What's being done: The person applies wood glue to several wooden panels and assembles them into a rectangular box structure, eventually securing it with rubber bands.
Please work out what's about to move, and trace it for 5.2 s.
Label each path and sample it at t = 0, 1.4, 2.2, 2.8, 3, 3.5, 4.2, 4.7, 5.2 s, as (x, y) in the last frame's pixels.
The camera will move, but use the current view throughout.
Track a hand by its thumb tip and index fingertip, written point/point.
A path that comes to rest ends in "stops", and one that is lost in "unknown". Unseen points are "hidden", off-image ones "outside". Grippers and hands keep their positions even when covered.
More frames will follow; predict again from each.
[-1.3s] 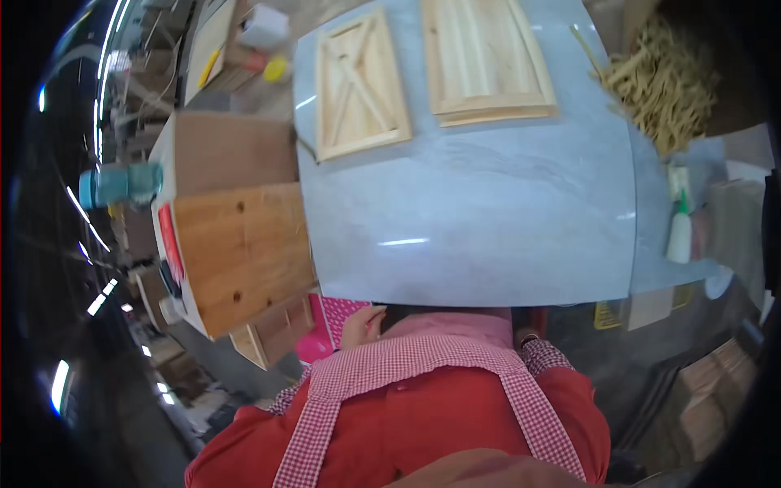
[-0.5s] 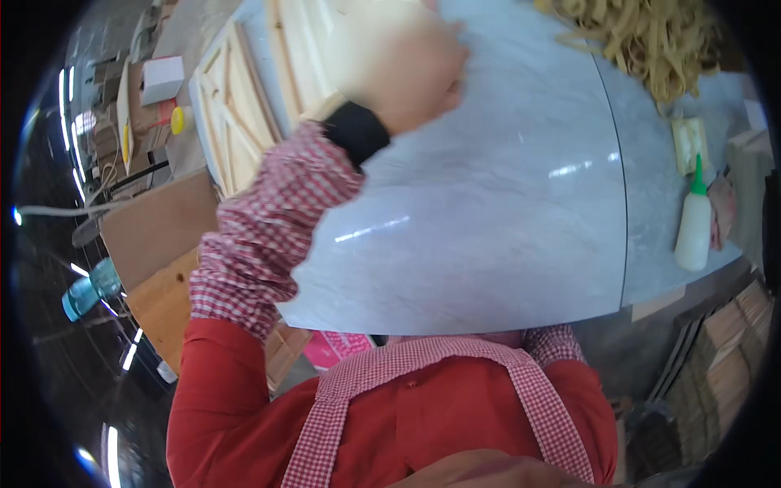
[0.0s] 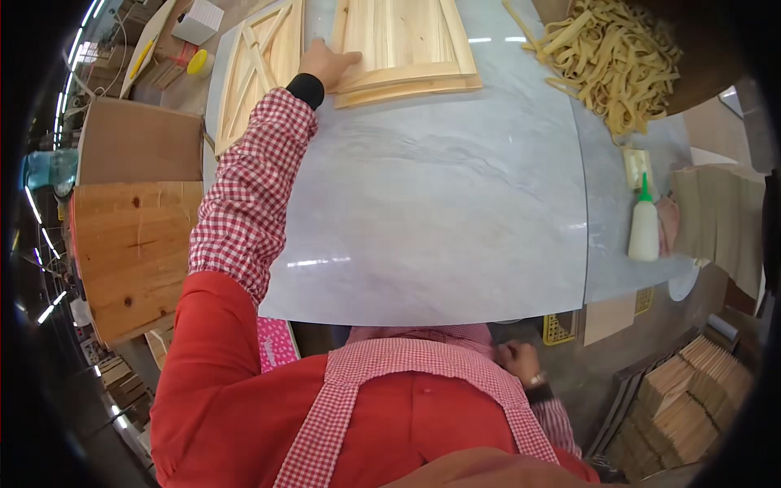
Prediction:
plain grooved wooden panel: (409, 93) (351, 181) (345, 223) (343, 245) (332, 239) (347, 257) (334, 243) (321, 240) (326, 226)
plain grooved wooden panel: (400, 37) (367, 244) hidden hidden hidden hidden hidden hidden hidden
pink rag: (668, 223) (668, 223) (684, 193) (504, 80) (492, 169) (326, 3) (482, 175) (470, 54) (570, 218)
left hand: (357, 55)/(323, 43) (352, 313)/(330, 293) unknown
right hand: (499, 345)/(501, 348) (433, 332)/(436, 299) (680, 189)/(681, 183) (493, 106)/(481, 90) (495, 199)/(481, 190) (321, 0)/outside (470, 209)/(463, 189) (462, 57)/(461, 48) (583, 237)/(571, 233)

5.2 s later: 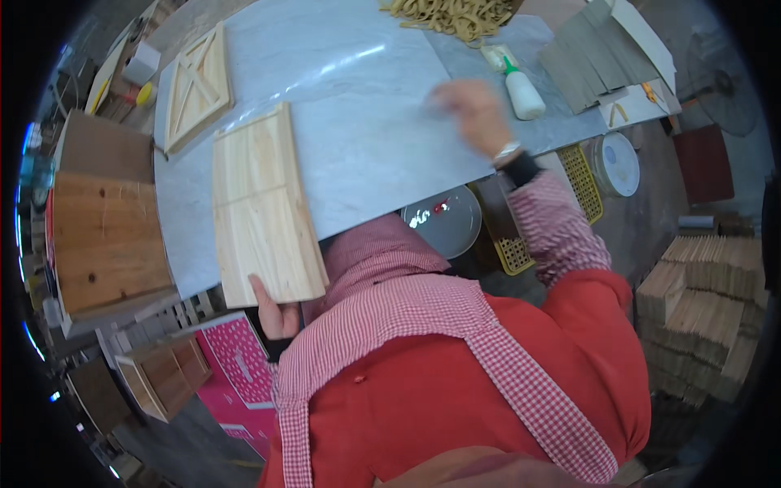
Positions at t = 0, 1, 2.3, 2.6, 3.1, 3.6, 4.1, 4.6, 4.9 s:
plain grooved wooden panel: (262, 207) (261, 239) (283, 231) (282, 231) (282, 232) (283, 232) (284, 232) (283, 236) (281, 242)
white glue bottle with green nozzle: (524, 93) (524, 93) (425, 49) (307, 76) (283, 81) (345, 70) (265, 116) (326, 110) (292, 169)
pink rag: (442, 98) (560, 106) stops
left hand: (250, 278)/(265, 264) (271, 303)/(277, 287) (284, 295)/(290, 279) stops
right hand: (459, 107)/(444, 104) (253, 160)/(255, 137) (426, 43)/(446, 39) (301, 72)/(324, 51) (274, 82)/(287, 56) (343, 70)/(348, 46) (260, 119)/(270, 89) (328, 107)/(330, 81) (292, 168)/(297, 137)

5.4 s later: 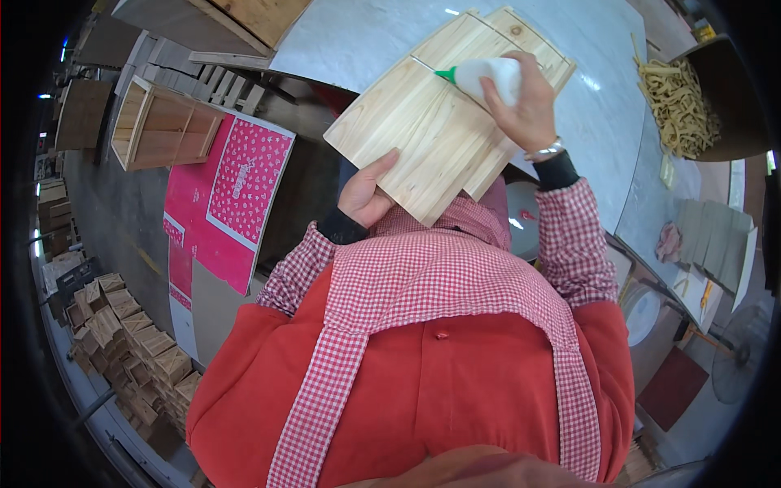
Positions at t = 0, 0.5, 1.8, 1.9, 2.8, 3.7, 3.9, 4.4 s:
plain grooved wooden panel: (430, 116) (439, 114) (435, 70) (431, 66) (361, 29) (619, 38) (628, 47) (621, 50)
white glue bottle with green nozzle: (486, 81) (568, 152) (546, 146) (530, 162) (583, 144) (647, 233) (645, 223) (649, 215)
left hand: (394, 152)/(399, 142) (388, 149)/(395, 141) (381, 94)/(396, 87) (381, 84)/(397, 79) (307, 67)/(314, 58) (604, 42)/(605, 44) (606, 51)/(605, 53) (610, 63)/(612, 73)
right hand: (484, 79)/(506, 59) (578, 152)/(596, 140) (556, 143)/(569, 135) (541, 158)/(555, 144) (602, 151)/(601, 144) (659, 249)/(655, 242) (657, 239)/(653, 233) (661, 231)/(657, 222)

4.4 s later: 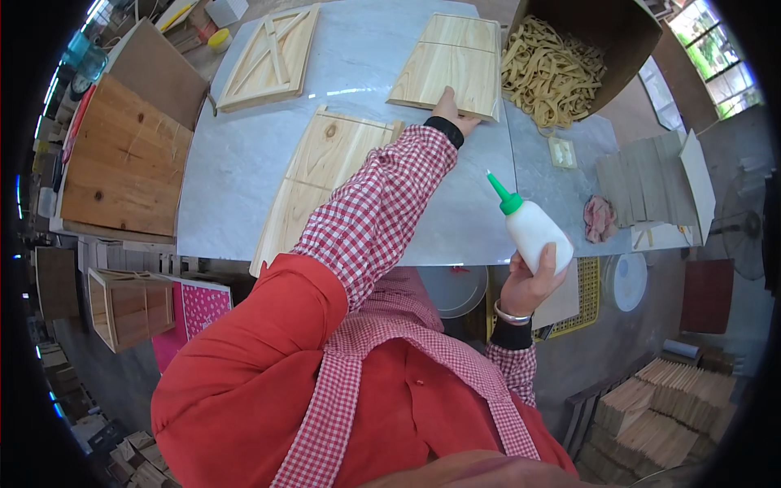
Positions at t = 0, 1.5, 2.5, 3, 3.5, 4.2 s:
plain grooved wooden panel: (317, 183) (319, 223) (326, 214) (319, 215) (287, 213) (290, 212)
white glue bottle with green nozzle: (536, 233) (336, 170) (460, 127) (442, 171) (379, 288) (434, 153)
left hand: (449, 86)/(460, 92) (320, 271)/(330, 257) (300, 275)/(311, 257) (295, 275)/(305, 255) (269, 257)/(280, 236) (263, 287)/(276, 261)
right hand: (553, 244)/(553, 229) (332, 169)/(346, 144) (463, 121)/(480, 124) (448, 163)/(459, 160) (381, 282)/(394, 255) (444, 151)/(459, 149)

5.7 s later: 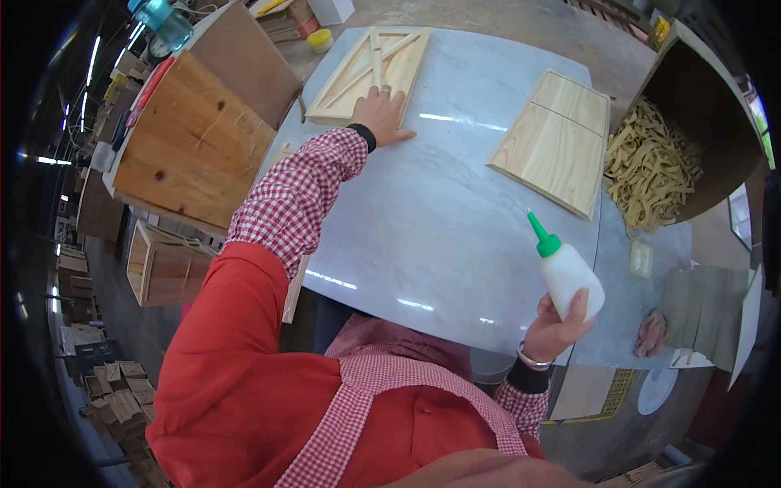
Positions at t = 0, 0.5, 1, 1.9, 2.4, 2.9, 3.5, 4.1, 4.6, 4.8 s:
knotty grooved wooden panel: hidden (373, 63) (398, 154) (409, 279) (408, 283) (426, 292) (406, 298) stops
cross-braced wooden panel: (369, 73) (357, 60) (335, 136) (354, 200) (368, 244) (367, 254) stops
white glue bottle with green nozzle: (570, 278) (570, 259) (587, 287) (569, 324) (496, 180) (539, 207) (495, 192) (534, 214) (506, 177) (498, 171)
left hand: (401, 128)/(396, 102) (358, 55)/(347, 61) (322, 192)/(334, 184) (322, 315)/(331, 291) (349, 333)/(364, 327) (371, 345)/(383, 338) (368, 352)/(385, 333) (369, 351)/(384, 329) stops
right hand: (586, 290)/(583, 273) (588, 270)/(583, 256) (603, 303)/(601, 281) (585, 347)/(591, 320) (503, 171)/(521, 169) (548, 206)/(558, 202) (493, 188)/(520, 176) (532, 213)/(556, 195) (493, 193)/(523, 159) (484, 176)/(508, 140)

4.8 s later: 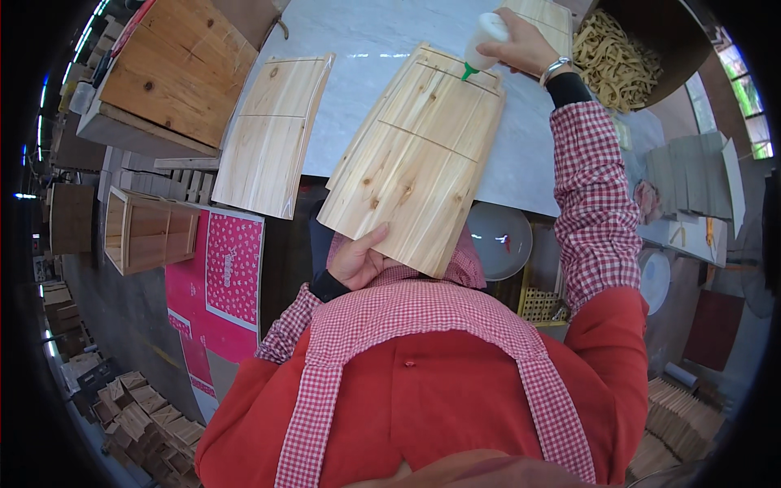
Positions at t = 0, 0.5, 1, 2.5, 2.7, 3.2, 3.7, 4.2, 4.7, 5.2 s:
knotty grooved wooden panel: (416, 165) (416, 165) (416, 166) (414, 168) (414, 168) (410, 157) (409, 154) (397, 106) (389, 96) (399, 97)
white glue bottle with green nozzle: (486, 41) (495, 51) (466, 56) (528, 173) (542, 183) (573, 112) (572, 107) (532, 155) (509, 172) (559, 117)
left hand: (385, 226)/(392, 209) (386, 226)/(396, 211) (384, 227)/(391, 211) (388, 232)/(391, 209) (381, 229)/(387, 207) (360, 228)/(374, 205) (357, 226)/(372, 200) (355, 151)/(370, 132) (352, 128)/(367, 112) (344, 166)/(362, 146)
right hand: (476, 42)/(490, 21) (485, 49)/(506, 35) (461, 54)/(479, 35) (527, 172)/(547, 152) (543, 182)/(561, 163) (586, 110)/(591, 113) (585, 101)/(591, 101) (548, 151)/(553, 133) (517, 168)/(534, 143) (568, 115)/(578, 106)

